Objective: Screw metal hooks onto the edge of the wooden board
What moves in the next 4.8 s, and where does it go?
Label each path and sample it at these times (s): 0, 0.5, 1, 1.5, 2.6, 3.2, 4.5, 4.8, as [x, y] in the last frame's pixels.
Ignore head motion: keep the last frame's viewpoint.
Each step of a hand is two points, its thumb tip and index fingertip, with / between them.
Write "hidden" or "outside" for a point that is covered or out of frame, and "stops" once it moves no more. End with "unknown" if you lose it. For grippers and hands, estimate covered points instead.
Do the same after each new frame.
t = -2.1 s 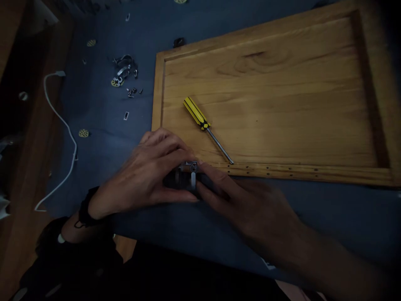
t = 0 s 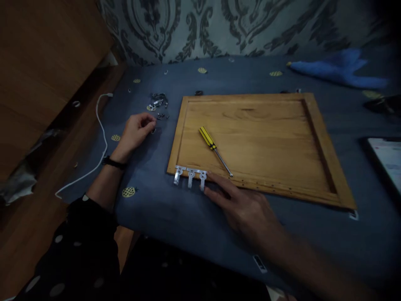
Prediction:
left hand: [156, 124]/[157, 125] [156, 125]/[157, 125] [174, 137]/[174, 137] [204, 199]/[199, 175] [208, 195]/[195, 178] [196, 166]/[191, 158] [204, 193]/[204, 177] [207, 191]/[207, 177]
right hand: [228, 193]/[203, 189] [226, 194]/[204, 189] [209, 192]/[201, 189] [210, 193]/[201, 189] [209, 193]/[201, 189] [210, 192]/[202, 190] [213, 194]/[199, 189] [216, 190]/[202, 190]

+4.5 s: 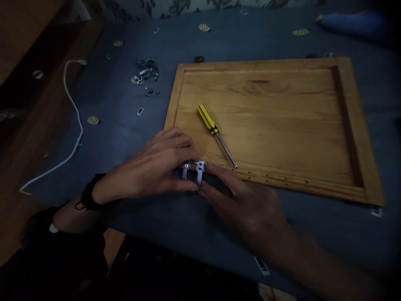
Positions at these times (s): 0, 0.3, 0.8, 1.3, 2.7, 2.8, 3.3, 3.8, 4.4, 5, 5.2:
left hand: [200, 186]/[200, 167] [203, 185]/[204, 167] [204, 185]/[203, 169] [206, 184]/[202, 169] [201, 184]/[200, 169] [201, 184]/[201, 169] [201, 184]/[201, 168] [200, 185]/[202, 167] [174, 132]/[181, 133] [133, 99]/[140, 98] [135, 97]/[143, 93]

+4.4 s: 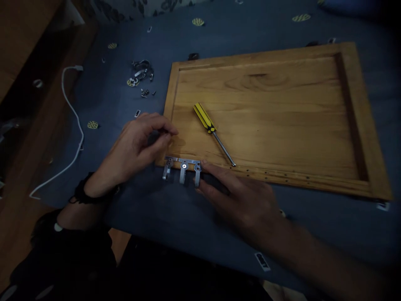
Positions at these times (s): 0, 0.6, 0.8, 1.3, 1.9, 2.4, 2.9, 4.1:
left hand: [170, 134]/[178, 135] [129, 103]/[137, 100] [132, 100]/[140, 96] [140, 100]/[146, 98] [139, 101]/[143, 100] [140, 101]/[143, 102] [140, 103]/[140, 105] [169, 122]/[166, 119]

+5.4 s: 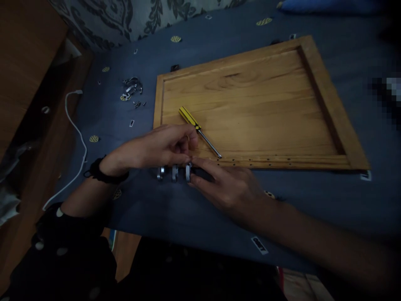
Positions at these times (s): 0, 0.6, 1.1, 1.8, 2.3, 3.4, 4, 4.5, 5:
left hand: [191, 159]/[196, 149] [191, 189]/[192, 146] [186, 190]/[187, 163] [184, 185]/[191, 166] [186, 182]/[192, 165] [187, 182]/[190, 170] [195, 185]/[182, 141] [193, 182]/[183, 144] [193, 183]/[182, 145]
right hand: [195, 176]/[191, 176] [195, 175]/[190, 175] [196, 175]/[188, 174] [195, 176]/[189, 176] [196, 177]/[191, 176] [200, 176]/[188, 173] [202, 176]/[191, 175] [207, 174]/[191, 173] [205, 175]/[191, 171]

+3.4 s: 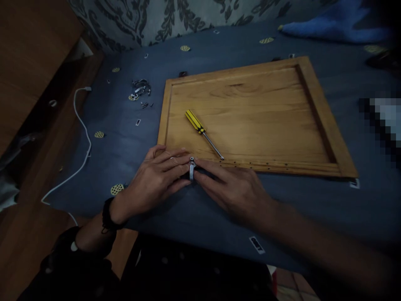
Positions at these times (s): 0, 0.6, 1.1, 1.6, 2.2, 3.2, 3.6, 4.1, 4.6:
left hand: [191, 180]/[194, 169] [198, 184]/[189, 141] [197, 181]/[189, 144] [197, 182]/[188, 145] [197, 181]/[189, 147] [195, 181]/[190, 149] [196, 183]/[197, 158] [197, 184]/[196, 159] [191, 128]/[203, 120]
right hand: [204, 175]/[191, 173] [205, 176]/[194, 174] [210, 174]/[194, 173] [208, 174]/[194, 171] [212, 178]/[194, 172] [207, 176]/[191, 166] [205, 175]/[191, 165] stops

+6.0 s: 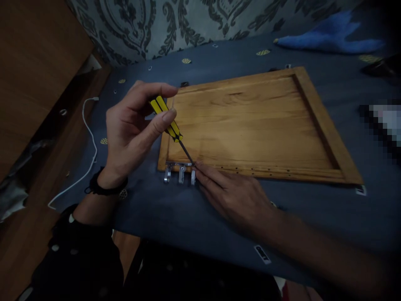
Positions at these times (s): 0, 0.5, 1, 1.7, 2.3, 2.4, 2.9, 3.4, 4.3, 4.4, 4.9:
yellow and black screwdriver: [177, 136] [179, 139] [181, 139] [188, 139] [193, 139] [194, 140] [197, 139] [193, 138] [187, 138] [187, 139] [190, 141]
left hand: [181, 116]/[182, 90] [185, 117]/[187, 95] [189, 126]/[189, 95] [202, 146]/[210, 102] [209, 154]/[218, 108] [208, 151]/[217, 108] [209, 159]/[220, 97] [212, 155]/[218, 100] [194, 144]/[217, 99] [194, 143]/[214, 101] [196, 143]/[220, 112]

